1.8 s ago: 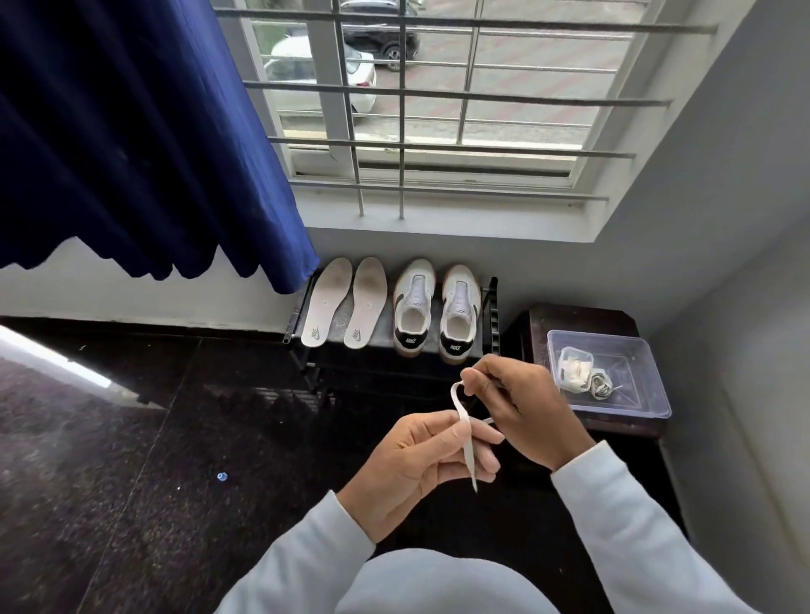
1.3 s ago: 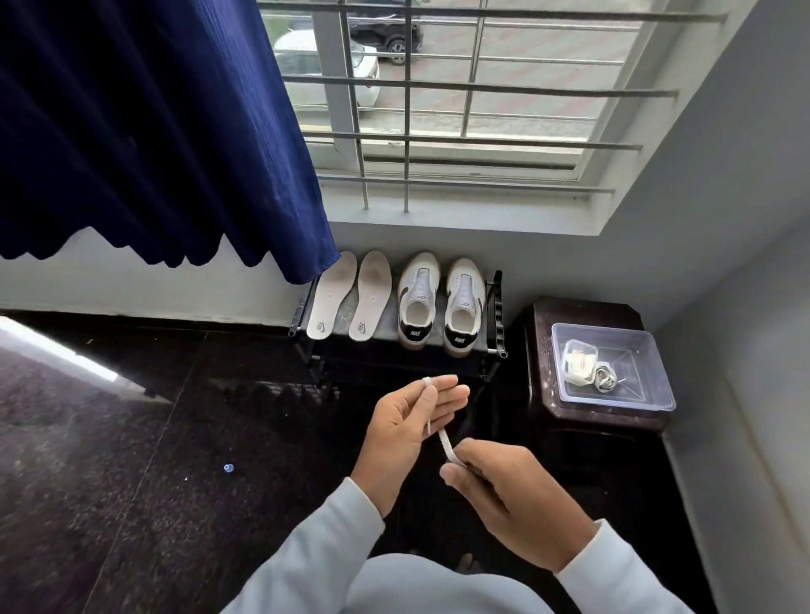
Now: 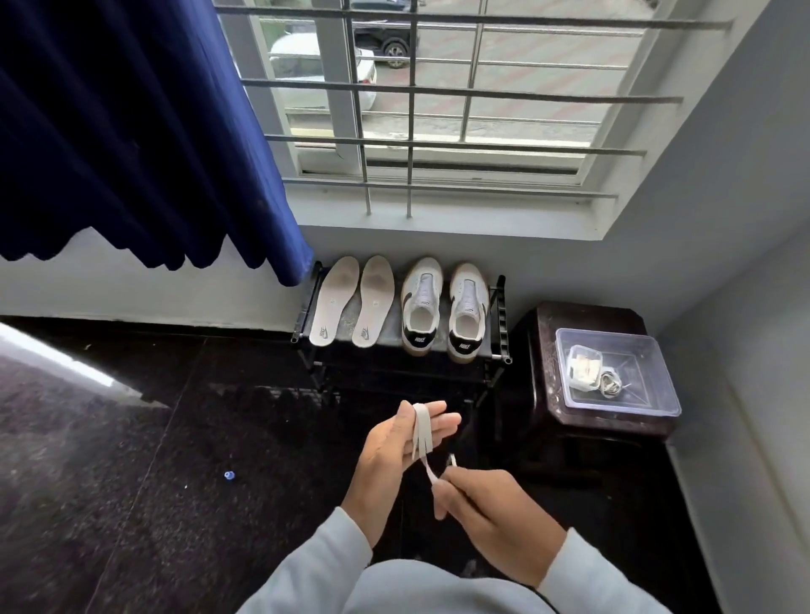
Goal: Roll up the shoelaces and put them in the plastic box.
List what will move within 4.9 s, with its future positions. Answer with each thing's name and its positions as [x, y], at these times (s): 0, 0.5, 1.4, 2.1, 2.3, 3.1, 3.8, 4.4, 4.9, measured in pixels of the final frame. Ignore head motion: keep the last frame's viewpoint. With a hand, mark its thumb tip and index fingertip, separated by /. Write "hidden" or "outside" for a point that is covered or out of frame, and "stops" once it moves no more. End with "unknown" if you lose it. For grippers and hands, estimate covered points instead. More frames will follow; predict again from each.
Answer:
white shoelace: [423, 433] [430, 437] [385, 449] [377, 451] [391, 456] [359, 466] [321, 451] [464, 427] [641, 375]
left hand: [408, 402]/[447, 405] [396, 398]/[458, 417] [368, 412]/[419, 427] [363, 421]/[413, 442] [365, 426]/[431, 449] [347, 423]/[388, 481] [325, 410]/[312, 466] [468, 381]/[464, 426] [639, 352]/[653, 372]
right hand: [432, 481]/[439, 515] [432, 450]/[435, 479] [403, 452]/[413, 484] [395, 415]/[405, 448] [398, 406]/[402, 425] [368, 427]/[365, 431] [332, 443]/[328, 424] [476, 419]/[473, 398] [649, 367]/[649, 359]

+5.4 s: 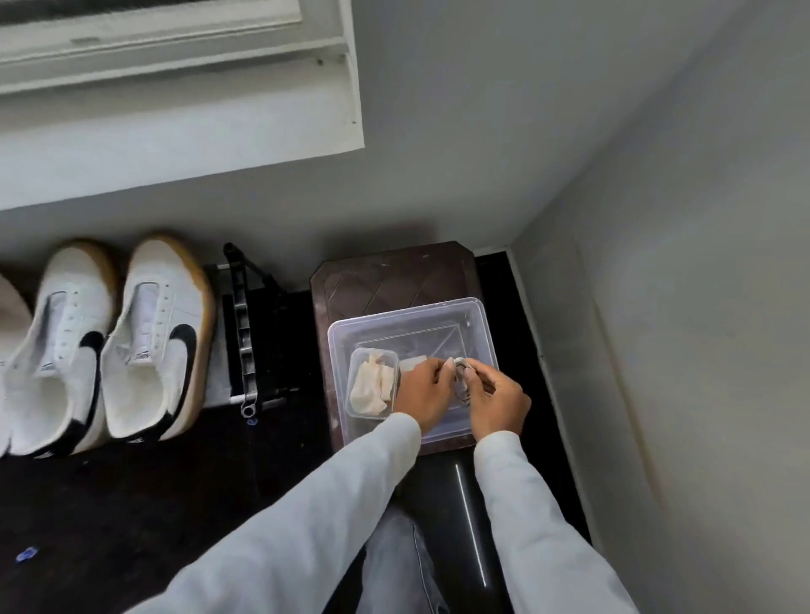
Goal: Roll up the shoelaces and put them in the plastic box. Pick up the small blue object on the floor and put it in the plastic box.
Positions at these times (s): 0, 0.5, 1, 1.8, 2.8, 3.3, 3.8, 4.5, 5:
white shoelace: [461, 380] [447, 358] [442, 381] hidden hidden hidden hidden hidden [414, 411]
small blue plastic cap: [27, 555] [27, 555] [27, 555] [27, 555] [27, 555] outside outside outside outside
left hand: [452, 361]/[457, 377] [453, 370]/[457, 373] [400, 414]/[402, 389] outside outside outside outside outside outside
right hand: [467, 371]/[468, 362] [473, 365]/[464, 377] [448, 400]/[454, 375] outside outside [20, 563]/[13, 560] outside outside outside

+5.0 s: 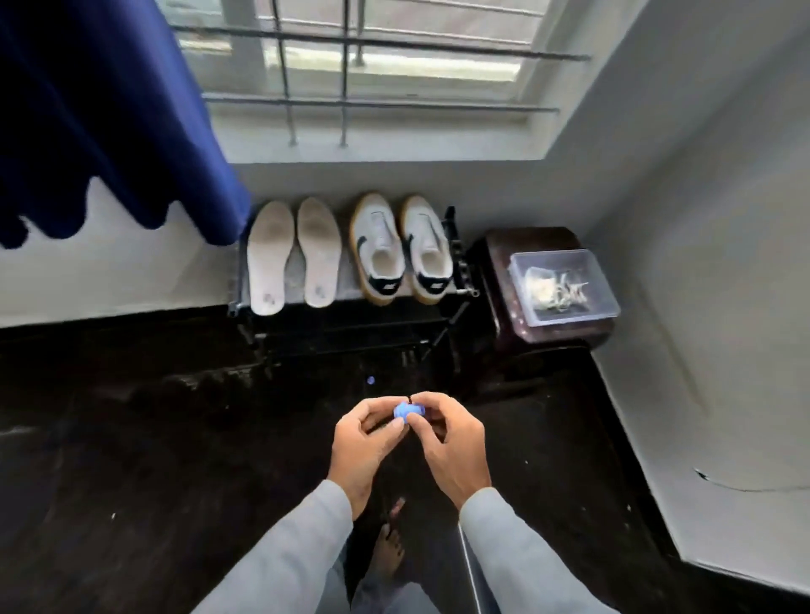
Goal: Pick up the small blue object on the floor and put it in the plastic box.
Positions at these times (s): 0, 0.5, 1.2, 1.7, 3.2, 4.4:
small blue plastic cap: [409, 411] [545, 310] [567, 261] [557, 262] hidden [559, 258]
small blue plastic cap: [371, 380] [371, 380] [371, 380] [371, 380] [368, 383] [499, 340]
left hand: [403, 427]/[404, 406] [519, 324]/[520, 311] [539, 274]/[542, 269] [517, 291]/[518, 287] [355, 429]/[347, 416] [493, 344]/[496, 338]
right hand: [412, 416]/[410, 404] [543, 320]/[547, 310] [567, 269]/[565, 266] [554, 271]/[554, 264] [371, 383]/[365, 380] [500, 346]/[497, 336]

